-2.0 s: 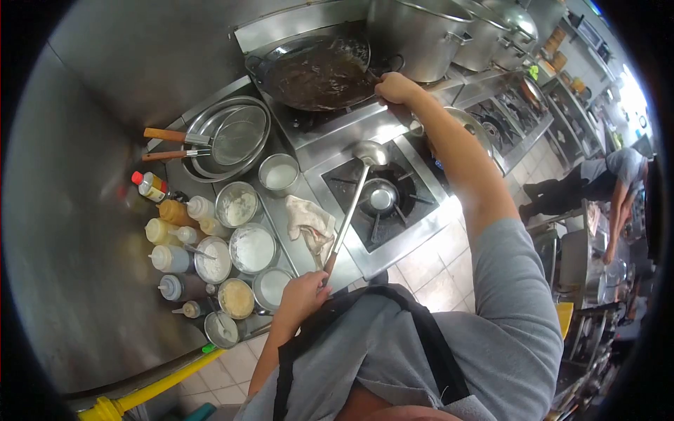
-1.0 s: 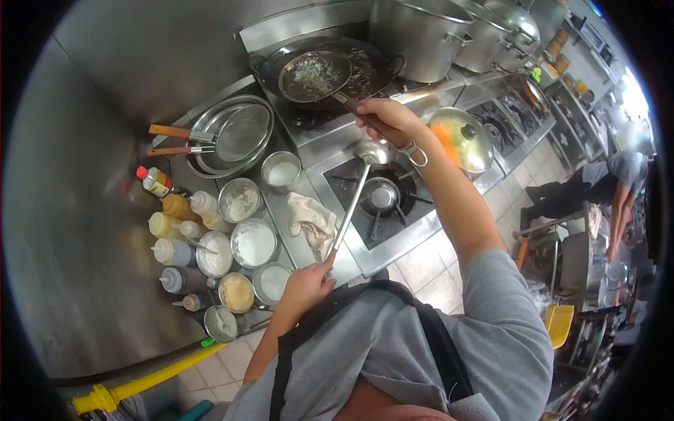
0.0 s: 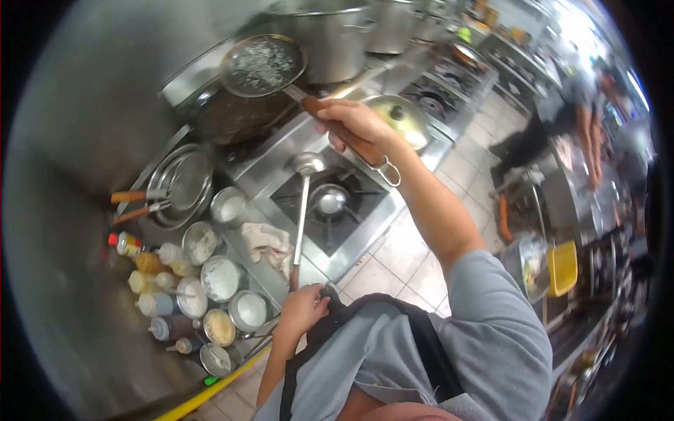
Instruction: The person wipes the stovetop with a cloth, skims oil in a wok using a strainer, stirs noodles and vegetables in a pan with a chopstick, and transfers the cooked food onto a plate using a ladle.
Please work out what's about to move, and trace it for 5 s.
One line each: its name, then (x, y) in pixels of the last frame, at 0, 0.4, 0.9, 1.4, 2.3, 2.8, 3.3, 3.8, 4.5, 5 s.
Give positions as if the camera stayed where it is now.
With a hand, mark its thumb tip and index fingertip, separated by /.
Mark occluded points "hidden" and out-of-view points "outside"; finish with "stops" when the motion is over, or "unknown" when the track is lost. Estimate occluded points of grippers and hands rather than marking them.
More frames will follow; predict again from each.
mesh strainer with dark wooden handle: (276, 76) (502, 194) (608, 308) (587, 285) (593, 281) (591, 273) (576, 250) (293, 124) (182, 191) (186, 211)
left hand: (329, 302)/(324, 290) (423, 305)/(422, 292) (505, 304)/(507, 296) (515, 272)/(516, 265) (526, 284)/(523, 275) (525, 287)/(525, 277) (553, 275)/(555, 256) (398, 246)/(387, 249) (212, 256)/(217, 247) (424, 279)/(420, 272)
right hand: (323, 112)/(315, 110) (522, 248)/(516, 247) (587, 325)/(584, 326) (573, 302)/(570, 304) (576, 308)/(584, 302) (574, 297)/(576, 293) (554, 264)/(552, 256) (471, 268)/(468, 262) (472, 282)/(471, 278) (485, 293)/(485, 292)

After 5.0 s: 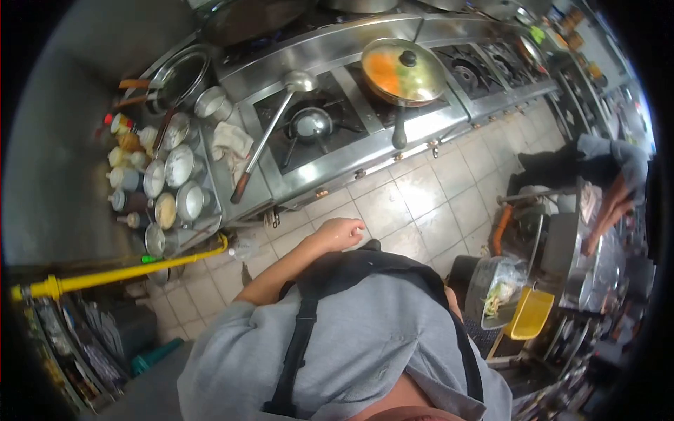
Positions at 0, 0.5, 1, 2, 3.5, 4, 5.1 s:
long steel ladle: (266, 135) (266, 135) (266, 135) (266, 135) (199, 131) (208, 132) (208, 132)
wooden chopstick: hidden (198, 237) (202, 220) (220, 212) (403, 241) hidden hidden
left hand: (360, 238)/(362, 228) (273, 230)/(271, 230) (200, 232)/(198, 230) (234, 225)/(230, 222) (225, 163)/(220, 167) (286, 165)/(273, 151) (413, 49)/(407, 39)
right hand: (431, 290)/(433, 289) (434, 255)/(435, 255) (411, 260)/(413, 259) (337, 247)/(343, 238) (403, 255)/(403, 255) (439, 283)/(439, 291) (439, 281)/(436, 288)

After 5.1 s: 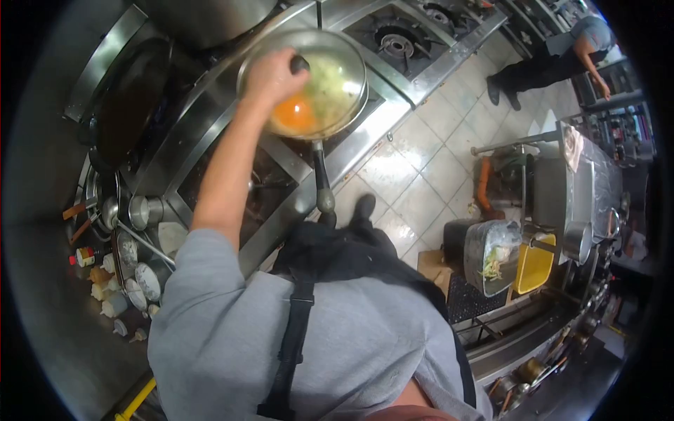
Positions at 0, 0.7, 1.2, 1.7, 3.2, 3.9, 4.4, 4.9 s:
wooden chopstick: hidden (460, 125) (327, 82) (327, 83) (283, 88) (301, 65) (319, 56) (316, 59)
glass lid with black knob: (302, 81) (225, 185) stops
left hand: (303, 73)/(293, 58) (223, 182)/(208, 174) (291, 184)/(269, 172) (331, 179)/(325, 174) (317, 189)/(314, 182) (347, 181)/(331, 186) (345, 170)/(346, 174) (350, 173)/(340, 176)
right hand: (423, 289)/(423, 294) (473, 121)/(467, 123) (330, 76)/(332, 77) (327, 78)/(327, 76) (280, 89)/(283, 86) (302, 59)/(300, 60) (321, 49)/(320, 47) (316, 55)/(317, 53)

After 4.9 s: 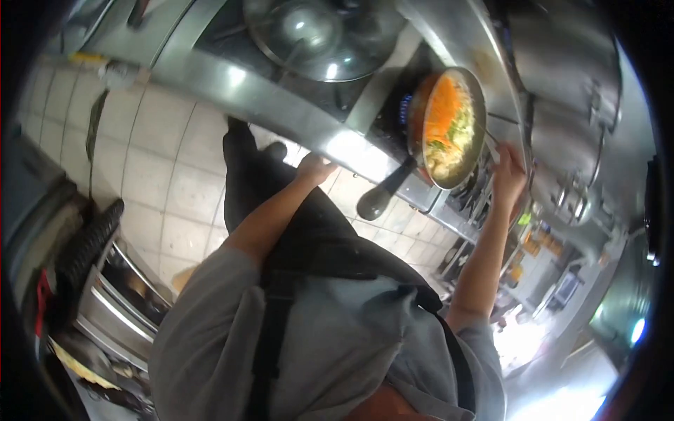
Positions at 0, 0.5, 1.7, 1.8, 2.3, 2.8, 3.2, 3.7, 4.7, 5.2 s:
wooden chopstick: (497, 144) (498, 123) (481, 163) (487, 175) (480, 164) (474, 162) (468, 147) (480, 139) (496, 119) (465, 138)
left hand: (337, 163)/(326, 150) (289, 169)/(282, 162) (393, 215)/(392, 177) (393, 215)/(392, 178) (400, 213)/(396, 176) (394, 215)/(395, 178) (395, 216)/(393, 179) (391, 212)/(387, 174) (393, 213)/(387, 177) (395, 216)/(389, 180)
right hand: (505, 148)/(501, 145) (498, 125)/(491, 127) (489, 166)/(480, 158) (489, 170)/(482, 164) (490, 162)/(483, 162) (481, 161)/(470, 159) (473, 147)/(465, 147) (492, 140)/(481, 137) (496, 115)/(485, 113) (473, 141)/(465, 141)

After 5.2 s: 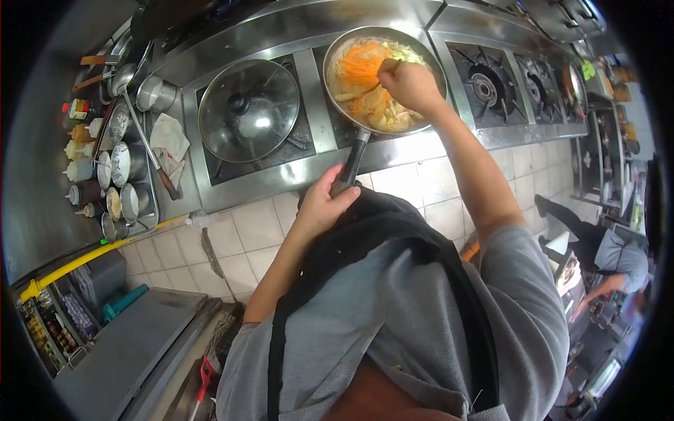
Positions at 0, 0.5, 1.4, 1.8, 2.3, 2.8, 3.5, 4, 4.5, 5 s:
wooden chopstick: (379, 83) (379, 83) (387, 44) (406, 50) (437, 49) (416, 66) (408, 95) (397, 82) (420, 71) (398, 79)
right hand: (382, 79)/(387, 82) (374, 82)/(376, 84) (382, 43)/(382, 46) (402, 53)/(401, 52) (435, 48)/(439, 55) (414, 70)/(419, 74) (404, 84)/(406, 95) (397, 78)/(398, 81) (422, 76)/(427, 80) (396, 74)/(401, 78)

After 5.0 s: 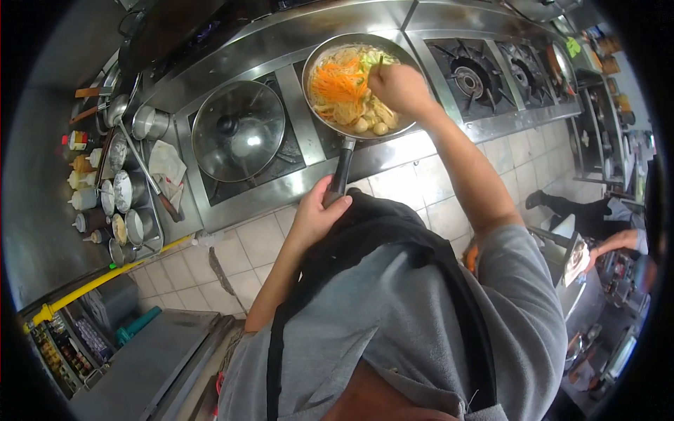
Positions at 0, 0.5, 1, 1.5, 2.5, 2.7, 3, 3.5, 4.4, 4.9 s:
long steel ladle: (142, 164) (142, 164) (142, 164) (142, 164) (142, 164) (142, 164) (140, 163) (106, 137) (146, 57) (153, 65)
wooden chopstick: (374, 84) (353, 95) (352, 65) (369, 51) (147, 267) (146, 257) (145, 244) stops
left hand: (348, 198)/(337, 179) (347, 200)/(333, 182) (346, 213)/(329, 187) (317, 233)/(305, 210) (149, 272)/(145, 265) (145, 265)/(140, 258) (143, 254)/(136, 248) (155, 273)/(152, 269) (161, 268)/(161, 264) (174, 261)/(174, 256)
right hand: (371, 80)/(377, 83) (352, 85)/(350, 91) (350, 63)/(357, 68) (365, 42)/(362, 41) (146, 240)/(153, 229) (157, 219)/(164, 205) (155, 201)/(165, 189) (123, 190)/(130, 187) (138, 71)/(143, 78) (135, 107)/(148, 108)

